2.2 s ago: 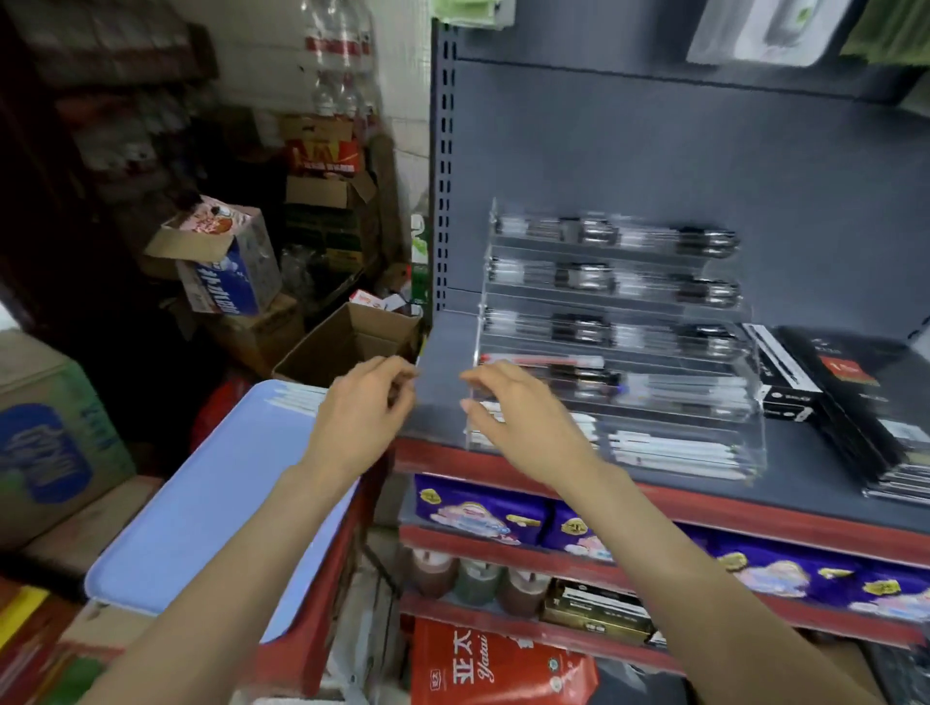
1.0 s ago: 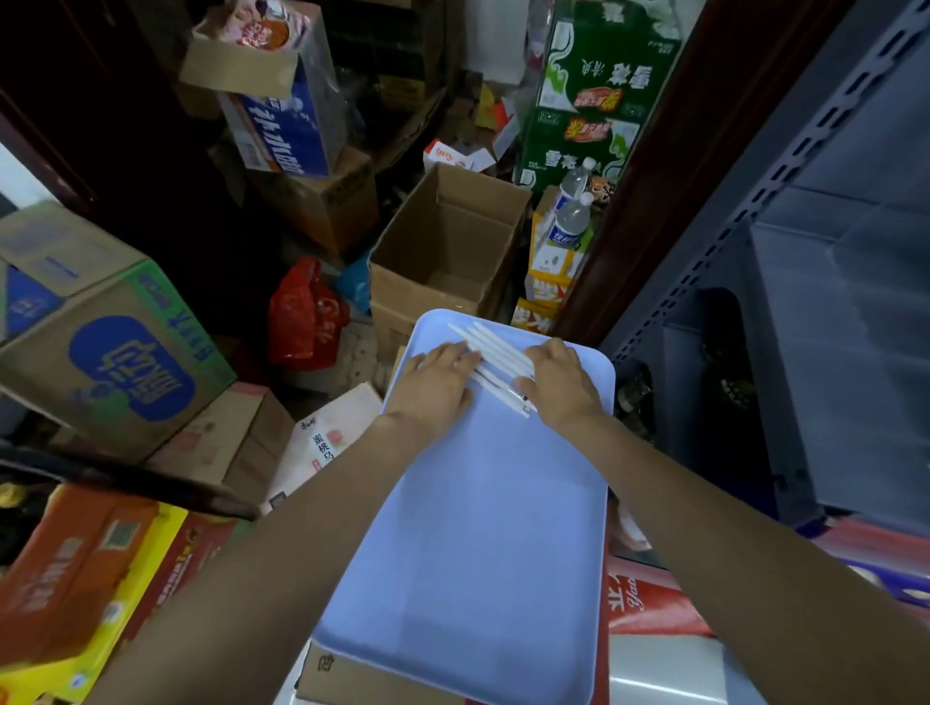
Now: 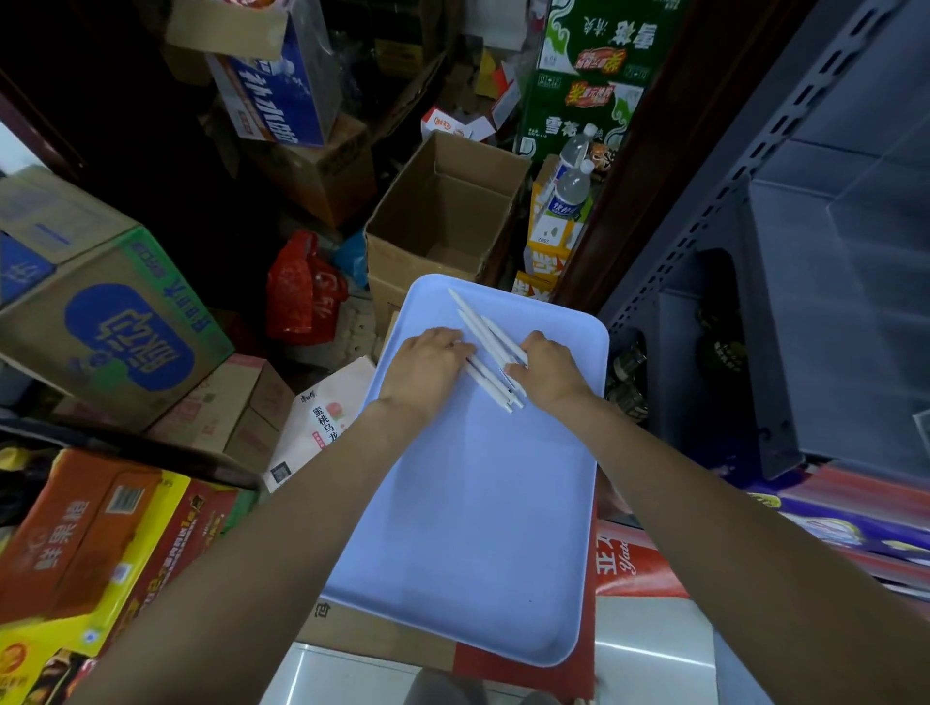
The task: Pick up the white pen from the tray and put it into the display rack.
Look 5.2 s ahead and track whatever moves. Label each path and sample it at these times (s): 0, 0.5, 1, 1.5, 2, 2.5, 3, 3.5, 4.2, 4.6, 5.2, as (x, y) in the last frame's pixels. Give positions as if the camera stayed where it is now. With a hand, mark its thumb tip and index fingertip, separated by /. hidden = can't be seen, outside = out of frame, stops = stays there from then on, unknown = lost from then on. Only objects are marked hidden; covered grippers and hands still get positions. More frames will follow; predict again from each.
bunch of white pens: (488, 333) (496, 345) (518, 341) (524, 307) (552, 346) (569, 339) (579, 390) outside outside outside outside
left hand: (458, 356)/(472, 331) (463, 354)/(467, 355) (478, 343)/(476, 303) (486, 339)/(483, 356) (530, 356)/(536, 382) (562, 377)/(561, 386) (582, 317)/(580, 311) outside outside outside outside
right hand: (506, 362)/(523, 359) (526, 355)/(534, 370) (547, 351)/(543, 369) (601, 342)/(575, 322) (557, 337)/(558, 317) (535, 328)/(535, 339) (535, 380)/(549, 368) outside outside outside outside

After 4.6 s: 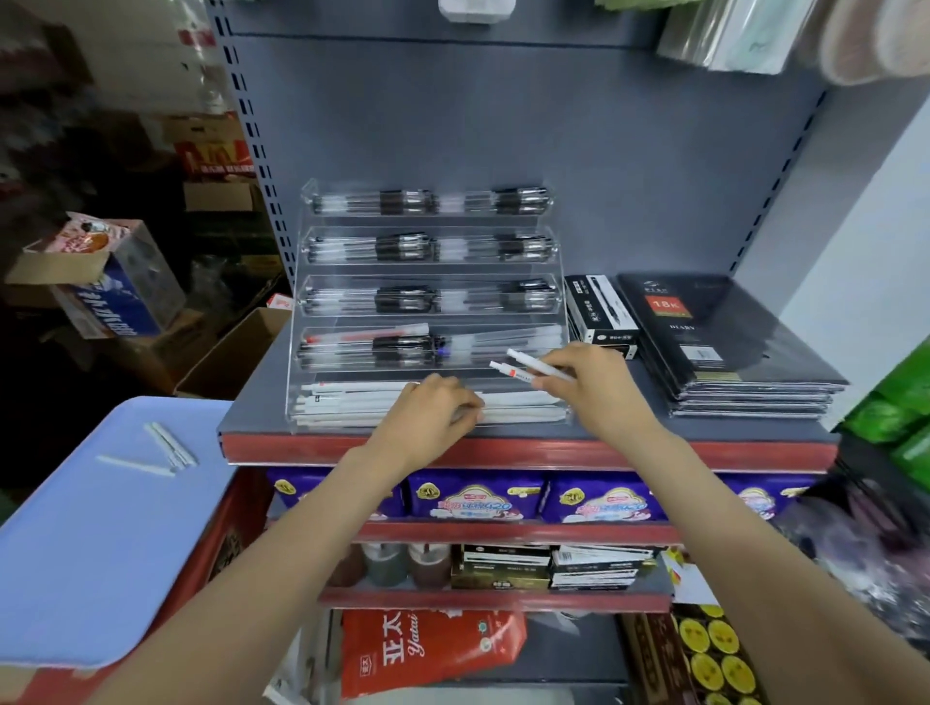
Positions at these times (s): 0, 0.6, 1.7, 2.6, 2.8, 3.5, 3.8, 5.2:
bunch of white pens: (532, 371) (518, 373) (486, 399) hidden hidden hidden hidden hidden
white pen: (137, 467) (137, 467) (137, 467) (137, 467) (137, 467) (137, 467) (129, 478) (126, 355)
pair of white pens: (170, 446) (170, 446) (170, 446) (170, 446) (170, 446) (170, 446) (177, 439) (233, 315)
left hand: (480, 410)/(480, 400) (434, 377)/(439, 372) (465, 407)/(468, 371) (239, 382)/(255, 377) (110, 420)/(125, 412) (78, 477)/(115, 446) (87, 479)/(108, 461) (114, 358)/(108, 352)
right hand: (529, 377)/(529, 376) (524, 363)/(516, 349) (510, 392)/(508, 381) (291, 379)/(287, 365) (146, 403)/(145, 392) (159, 461)/(177, 453) (160, 458)/(183, 454) (215, 343)/(206, 345)

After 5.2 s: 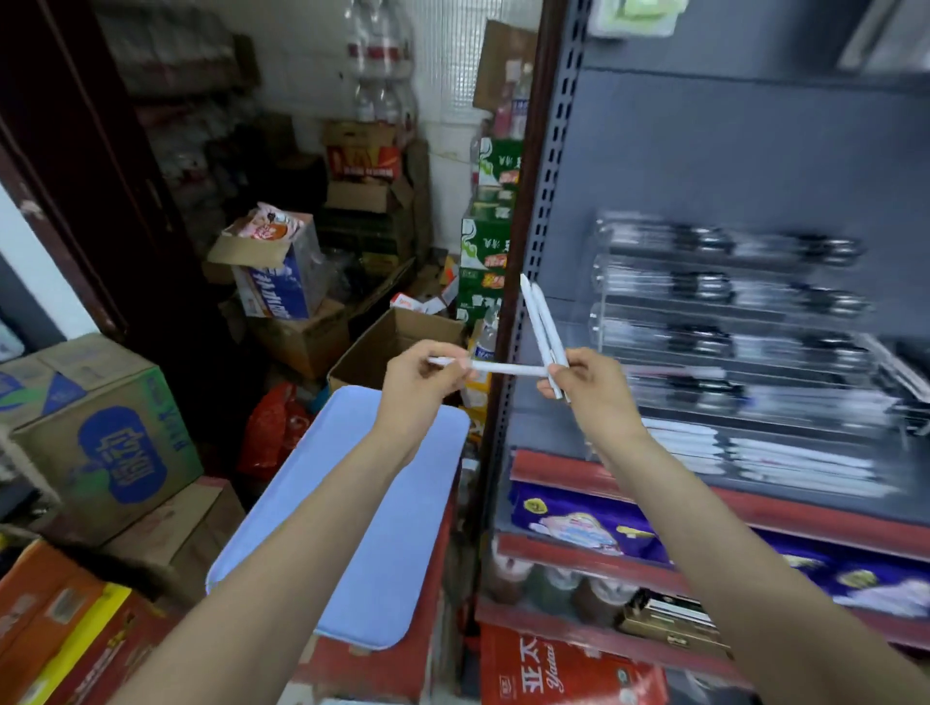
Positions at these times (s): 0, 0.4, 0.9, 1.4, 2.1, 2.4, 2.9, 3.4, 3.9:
white pen: (490, 366) (746, 434) (844, 461) hidden hidden hidden hidden hidden hidden
pair of white pens: (543, 334) (818, 404) outside (887, 418) (926, 437) outside (907, 423) (817, 440) (792, 456)
left hand: (463, 365)/(467, 360) (700, 425)/(716, 421) (786, 442)/(794, 441) (842, 449)/(831, 441) (775, 437)/(784, 435) (776, 442)/(790, 434) (894, 448)/(876, 443) (799, 453)/(800, 441) (776, 454)/(773, 445)
right hand: (552, 363)/(543, 364) (842, 455)/(839, 453) outside (921, 464)/outside outside outside (918, 447)/(918, 425) (898, 445)/(877, 424) (889, 477)/(863, 475)

